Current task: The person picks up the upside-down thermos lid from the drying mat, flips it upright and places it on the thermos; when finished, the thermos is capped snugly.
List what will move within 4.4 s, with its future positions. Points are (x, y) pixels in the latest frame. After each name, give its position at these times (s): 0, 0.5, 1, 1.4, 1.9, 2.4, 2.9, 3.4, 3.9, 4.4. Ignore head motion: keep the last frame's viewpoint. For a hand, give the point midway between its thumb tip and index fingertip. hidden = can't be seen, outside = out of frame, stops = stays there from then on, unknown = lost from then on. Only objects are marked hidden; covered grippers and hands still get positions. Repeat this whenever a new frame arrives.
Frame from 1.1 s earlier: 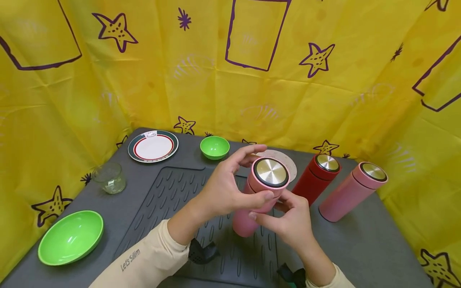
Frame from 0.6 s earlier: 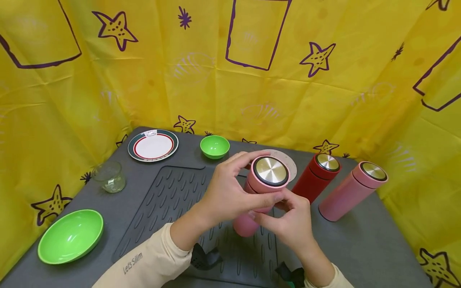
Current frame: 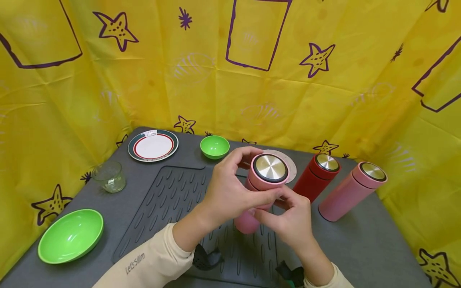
pink thermos body: (254, 206) (256, 208) (254, 210) (254, 207) (254, 207) (253, 210) (300, 227) (390, 227) (391, 209) (389, 209)
pink thermos lid with steel top: (269, 173) (270, 170) (272, 176) (267, 171) (269, 177) (267, 176) (322, 198) (433, 203) (428, 187) (426, 188)
left hand: (269, 173) (267, 168) (272, 175) (267, 170) (273, 177) (272, 177) (248, 165) (215, 176) (199, 183) (200, 182)
right hand: (255, 201) (257, 201) (255, 204) (253, 203) (254, 203) (252, 204) (307, 226) (401, 221) (402, 203) (400, 203)

